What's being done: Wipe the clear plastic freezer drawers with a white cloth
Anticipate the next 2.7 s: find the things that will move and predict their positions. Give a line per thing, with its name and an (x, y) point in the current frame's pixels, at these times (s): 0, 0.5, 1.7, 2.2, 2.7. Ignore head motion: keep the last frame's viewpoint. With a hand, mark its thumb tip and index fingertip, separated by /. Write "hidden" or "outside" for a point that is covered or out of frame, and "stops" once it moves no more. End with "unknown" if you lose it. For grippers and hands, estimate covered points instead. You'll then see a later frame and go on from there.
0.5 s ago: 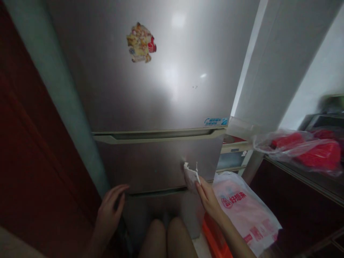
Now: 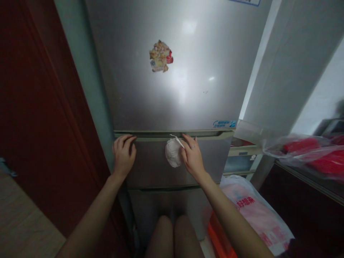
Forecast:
white cloth: (173, 152) (167, 150) (161, 164) (160, 167) (167, 190)
silver middle freezer door: (173, 163) (173, 163) (173, 163) (172, 163) (167, 196)
left hand: (134, 144)/(136, 138) (139, 142)/(142, 135) (130, 156)/(126, 156) (132, 159)/(123, 160) (117, 198)/(106, 193)
right hand: (182, 147)/(177, 140) (175, 142)/(172, 136) (172, 163)/(167, 153) (171, 165)/(166, 154) (181, 183)/(176, 168)

